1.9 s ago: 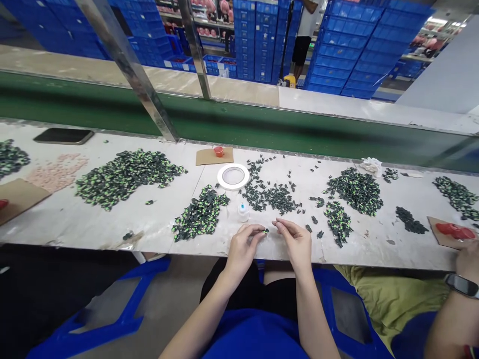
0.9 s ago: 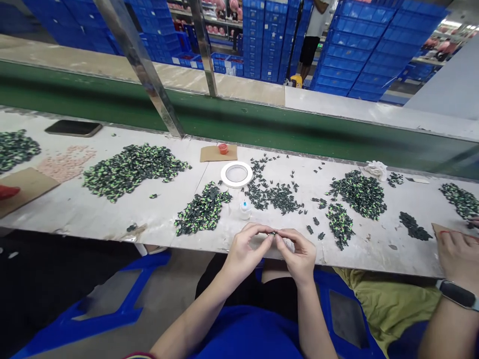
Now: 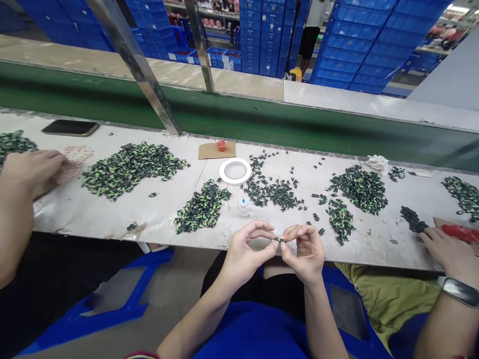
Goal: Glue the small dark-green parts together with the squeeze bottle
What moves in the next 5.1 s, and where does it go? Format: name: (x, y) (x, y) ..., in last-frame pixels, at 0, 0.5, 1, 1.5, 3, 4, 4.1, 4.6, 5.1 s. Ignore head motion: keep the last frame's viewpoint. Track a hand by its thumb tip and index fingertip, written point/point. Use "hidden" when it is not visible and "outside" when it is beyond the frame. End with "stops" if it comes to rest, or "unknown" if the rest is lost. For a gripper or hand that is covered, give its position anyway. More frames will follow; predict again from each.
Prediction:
small squeeze glue bottle with blue tip: (244, 205) (244, 205) (244, 205) (244, 205) (306, 219) (300, 226) (299, 226) (296, 223) (295, 223)
left hand: (276, 242)/(270, 232) (273, 241)/(268, 228) (274, 241)/(270, 231) (218, 199)/(221, 196) (257, 214)/(253, 212) (265, 226)/(266, 220) stops
right hand: (283, 242)/(296, 238) (280, 244)/(285, 232) (281, 242)/(285, 234) (265, 218)/(276, 198) (305, 220)/(305, 217) (297, 222)/(299, 227) (294, 222)/(296, 226) (291, 221)/(293, 227) (291, 221)/(292, 226)

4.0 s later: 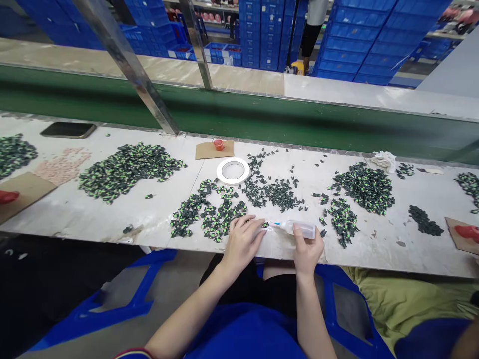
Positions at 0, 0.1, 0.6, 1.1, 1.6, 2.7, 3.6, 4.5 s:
small squeeze glue bottle with blue tip: (299, 229) (298, 229) (294, 226) (294, 226) (293, 226) (307, 225) (258, 215) (258, 215)
small black and green part: (266, 225) (266, 224) (267, 223) (267, 223) (267, 223) (267, 224) (247, 235) (266, 238)
small dark-green part: hidden hidden hidden hidden hidden hidden (282, 211) (276, 236)
left hand: (262, 229)/(264, 222) (263, 228)/(265, 222) (263, 226)/(265, 224) (263, 226)/(266, 224) (263, 226)/(266, 224) (263, 226)/(265, 225) (242, 239)/(245, 237) (262, 241)/(264, 237)
right hand: (296, 225)/(299, 229) (293, 225)/(296, 229) (289, 224)/(292, 229) (289, 223)/(292, 228) (290, 223)/(291, 227) (302, 222)/(302, 224) (282, 218)/(281, 211) (279, 233)/(273, 231)

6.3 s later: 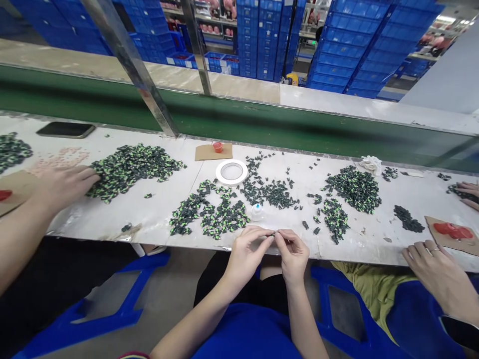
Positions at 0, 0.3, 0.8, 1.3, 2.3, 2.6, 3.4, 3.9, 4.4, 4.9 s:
small black and green part: (272, 234) (275, 238) (271, 242) (276, 238) (276, 242) (277, 242) (302, 224) hidden hidden hidden
small dark-green part: (275, 233) (278, 238) (274, 244) (278, 239) (278, 242) (279, 242) (303, 224) hidden hidden hidden
bunch of small dark-green parts: (280, 195) (280, 195) (280, 195) (280, 195) (280, 195) (280, 195) (280, 195) (280, 195) (281, 194) (297, 215)
left hand: (271, 237)/(274, 235) (273, 241)/(278, 239) (269, 245)/(271, 237) (270, 238)/(276, 240) (272, 240)/(278, 242) (273, 244)/(278, 242) (275, 242)/(276, 232) (262, 249)/(266, 244) (257, 250)/(262, 247) (235, 229)/(239, 224)
right hand: (276, 237)/(277, 237) (280, 243)/(281, 234) (274, 248)/(282, 237) (279, 242)/(290, 232) (279, 244)/(294, 233) (280, 248)/(293, 237) (307, 228)/(303, 228) (310, 208)/(306, 199) (270, 207)/(270, 190) (285, 235)/(281, 214)

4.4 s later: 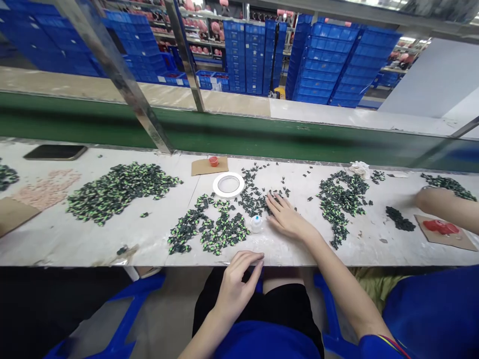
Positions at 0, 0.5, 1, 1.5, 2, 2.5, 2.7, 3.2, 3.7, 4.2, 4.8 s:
small squeeze glue bottle with blue tip: (257, 223) (257, 223) (257, 224) (306, 235) (299, 243) (296, 241) (295, 241) (295, 241) (295, 242) (305, 240) (252, 226)
small black and green part: hidden hidden hidden hidden (268, 240) (269, 239) (269, 238) (269, 239) (269, 239) (269, 239) (254, 248)
bunch of small dark-green parts: (278, 203) (294, 223) (298, 223) stops
left hand: (258, 263)/(263, 258) (235, 243)/(239, 237) (229, 213)/(242, 216) (259, 234)/(262, 233) (265, 242)/(268, 236) (266, 239)/(268, 238) (266, 239)/(268, 238) (265, 240)/(267, 238) (266, 239)/(268, 239) (266, 240)/(266, 238) (249, 248)/(253, 248)
right hand: (268, 217)/(266, 200) (285, 244)/(279, 223) (253, 230)/(258, 220) (304, 237)/(304, 233) (298, 239)/(300, 243) (295, 238)/(297, 246) (294, 238)/(297, 246) (294, 237)/(297, 246) (294, 238)/(297, 247) (304, 237)/(304, 242) (248, 233)/(255, 217)

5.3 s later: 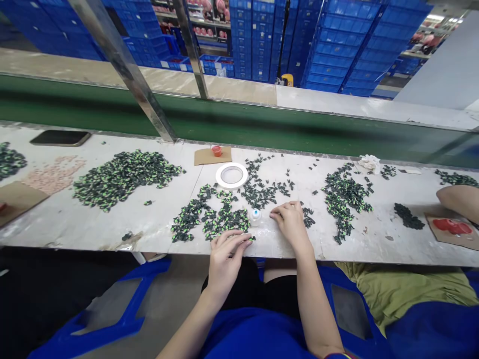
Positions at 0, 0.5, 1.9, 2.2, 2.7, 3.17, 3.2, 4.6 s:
small squeeze glue bottle with blue tip: (255, 217) (255, 217) (255, 217) (255, 217) (255, 217) (255, 217) (255, 217) (292, 232)
small black and green part: (253, 238) (264, 236) (273, 241) (277, 241) (296, 233) hidden hidden hidden
small dark-green part: (270, 214) (267, 234) (276, 242) (279, 240) (298, 232) hidden hidden hidden
left hand: (247, 239)/(251, 238) (260, 238)/(264, 234) (273, 244)/(276, 242) (273, 243)/(279, 238) (261, 244)/(266, 238) (234, 221)/(238, 222) (235, 221)/(238, 222) (262, 229)/(264, 227)
right hand: (272, 214)/(270, 216) (269, 237)/(267, 236) (274, 245)/(279, 235) (279, 243)/(283, 229) (301, 234)/(301, 230) (262, 228)/(272, 209) (256, 229)/(266, 210) (290, 228)/(292, 235)

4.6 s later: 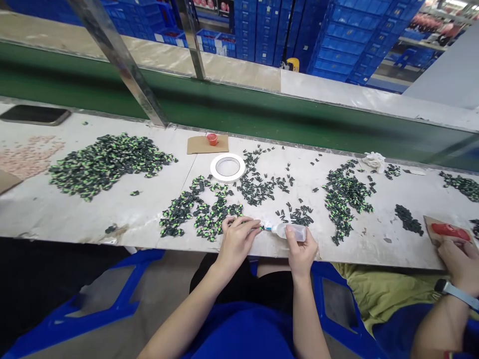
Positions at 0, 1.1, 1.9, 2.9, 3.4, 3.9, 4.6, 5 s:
small squeeze glue bottle with blue tip: (290, 231) (291, 230) (269, 226) (261, 222) stops
small black and green part: (262, 227) (262, 228) (245, 233) (266, 236) (266, 240) (268, 242) (266, 250) (326, 222)
small dark-green part: hidden hidden hidden (270, 237) (269, 239) (270, 241) (268, 249) (329, 222)
left hand: (258, 227)/(260, 225) (257, 227)/(260, 226) (237, 234)/(242, 233) (259, 237)/(266, 234) (261, 238)/(270, 238) (266, 245)/(272, 243) (263, 251)/(268, 251) (239, 228)/(239, 226)
right hand: (288, 228)/(289, 234) (291, 227)/(292, 235) (258, 231)/(276, 214) (274, 241)/(269, 238) (269, 243)/(266, 240) (270, 246)/(278, 238) (268, 253)/(274, 241) (327, 227)/(325, 225)

